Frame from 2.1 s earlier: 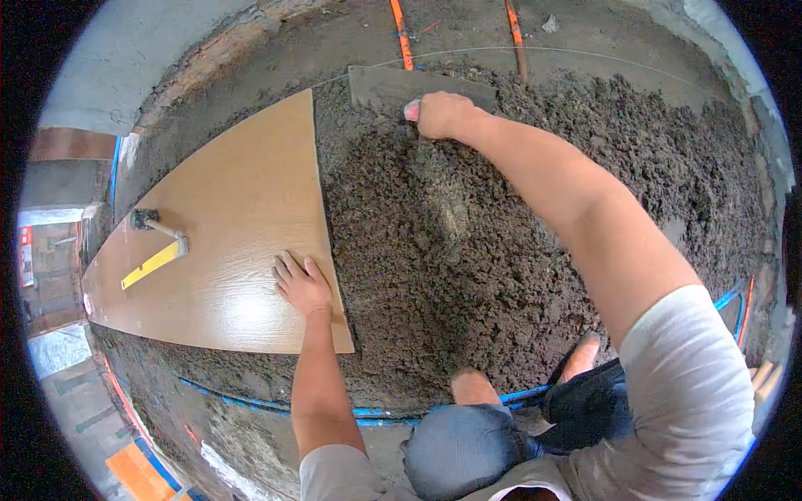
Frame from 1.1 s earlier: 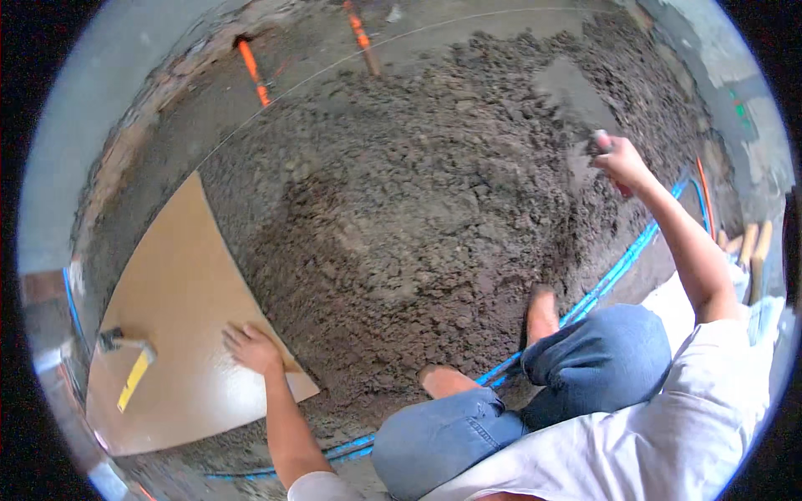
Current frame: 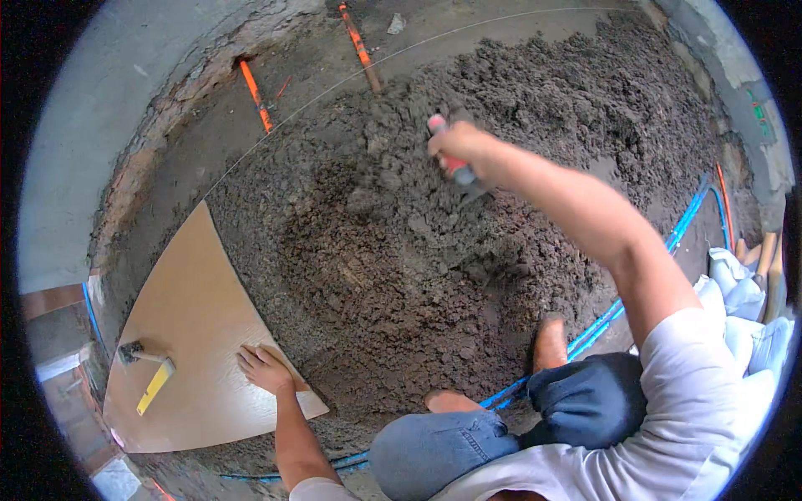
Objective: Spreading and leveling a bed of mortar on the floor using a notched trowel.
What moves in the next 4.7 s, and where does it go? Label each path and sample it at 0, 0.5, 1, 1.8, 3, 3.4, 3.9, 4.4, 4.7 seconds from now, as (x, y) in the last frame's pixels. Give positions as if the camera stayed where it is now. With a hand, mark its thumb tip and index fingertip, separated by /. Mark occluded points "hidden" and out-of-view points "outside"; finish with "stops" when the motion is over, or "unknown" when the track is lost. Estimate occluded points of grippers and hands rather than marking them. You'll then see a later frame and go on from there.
notched trowel with red handle: (451, 150) (449, 176) (431, 120) (641, 113) (644, 145) (610, 166) (547, 164) (563, 110) (533, 58)
right hand: (433, 151)/(439, 156) (481, 206)/(476, 192) (457, 152)/(458, 145) (635, 134)/(639, 135) (635, 155)/(638, 156) (604, 179)/(608, 177) (531, 167)/(538, 169) (554, 133)/(562, 134) (531, 90)/(534, 78)

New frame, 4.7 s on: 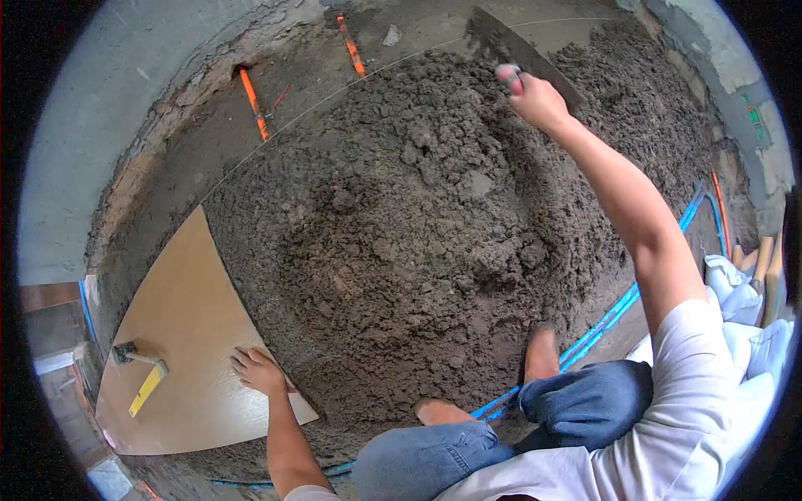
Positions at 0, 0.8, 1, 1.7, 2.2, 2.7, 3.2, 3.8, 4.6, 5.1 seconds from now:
notched trowel with red handle: (520, 69) (496, 113) (471, 115) (402, 162) (411, 120) (290, 189) (278, 198) (353, 131) (425, 125) (529, 113)
right hand: (518, 101)/(521, 89) (489, 127)/(497, 128) (457, 138)/(464, 139) (396, 201)/(403, 198) (402, 160)/(410, 161) (287, 223)/(301, 222) (284, 227)/(310, 220) (346, 149)/(375, 161) (432, 155)/(455, 155) (521, 139)/(537, 148)

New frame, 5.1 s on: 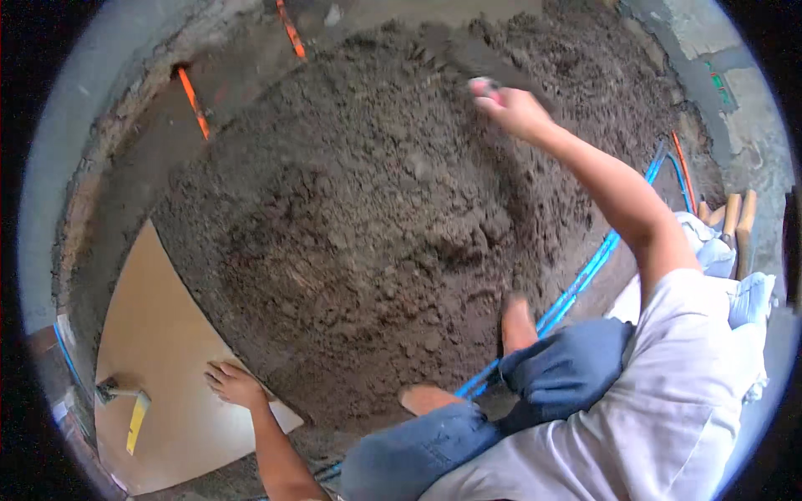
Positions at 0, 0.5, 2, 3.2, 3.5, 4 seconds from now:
notched trowel with red handle: (486, 75) (517, 232) (286, 148) (323, 86) (246, 158) (237, 183)
right hand: (479, 102)/(497, 110) (511, 271)/(517, 269) (325, 161)/(327, 153) (316, 122)/(333, 110) (262, 188)/(258, 175) (234, 219)/(255, 210)

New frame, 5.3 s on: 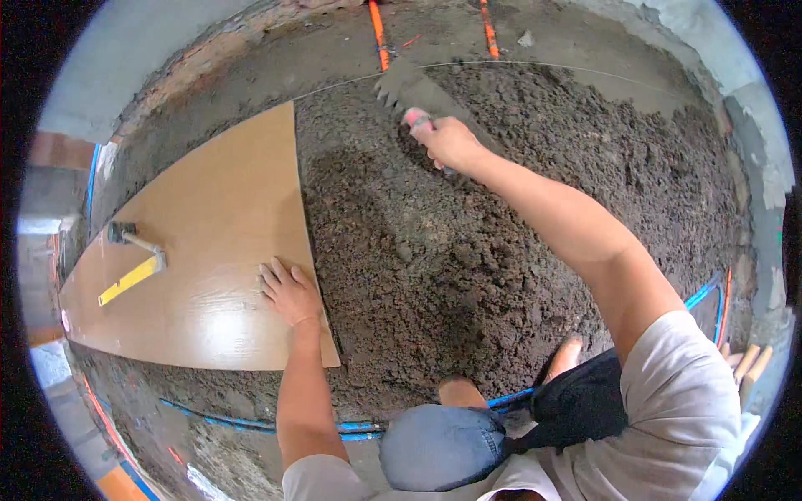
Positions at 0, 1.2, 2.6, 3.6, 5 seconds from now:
notched trowel with red handle: (424, 113) (445, 120) (376, 140) (519, 106) (348, 151)
right hand: (414, 129)/(429, 149) (464, 96)/(446, 117) (391, 121)/(379, 144) (520, 125)/(534, 144) (349, 118)/(353, 136)

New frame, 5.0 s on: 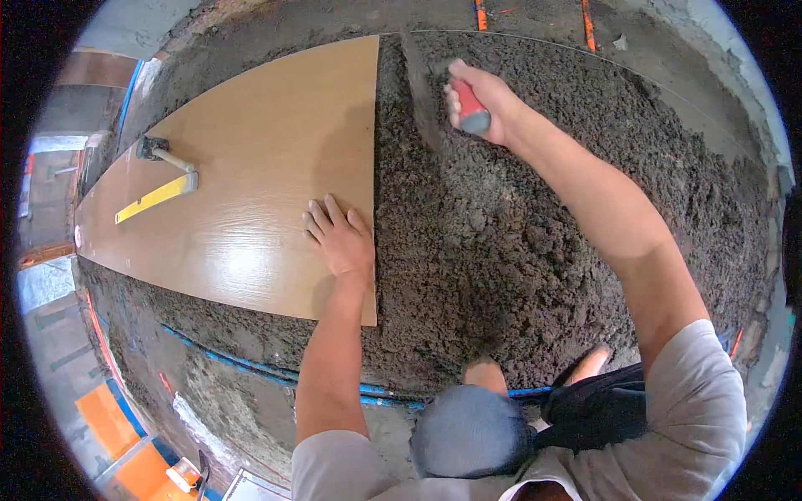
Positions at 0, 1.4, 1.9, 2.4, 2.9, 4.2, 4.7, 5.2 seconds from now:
notched trowel with red handle: (441, 100) (406, 107) (442, 108) (595, 165) (518, 303) (648, 158) (691, 163) (641, 128)
right hand: (450, 66)/(451, 85) (373, 122)/(375, 137) (415, 130)/(422, 142) (606, 219)/(610, 209) (548, 333)/(550, 323) (650, 198)/(649, 193) (674, 184)/(674, 181) (623, 140)/(623, 136)

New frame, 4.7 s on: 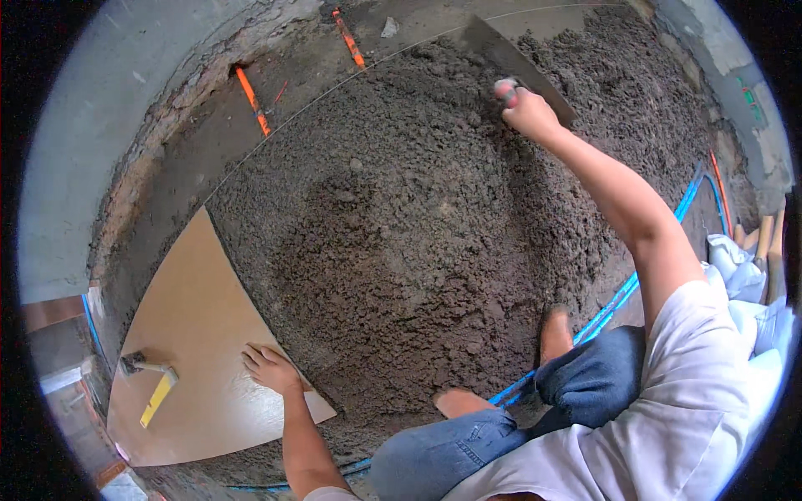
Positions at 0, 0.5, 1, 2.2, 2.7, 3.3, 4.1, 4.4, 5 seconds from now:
notched trowel with red handle: (514, 78) (436, 99) (382, 114) (489, 76) (464, 82) (407, 105) (482, 73) (515, 87) (565, 102)
right hand: (511, 113)/(512, 108) (424, 128)/(428, 120) (372, 132)/(394, 137) (473, 71)/(480, 82) (446, 72)/(450, 87) (391, 96)/(405, 112) (469, 75)/(483, 91) (524, 113)/(534, 125) (547, 116)/(551, 123)

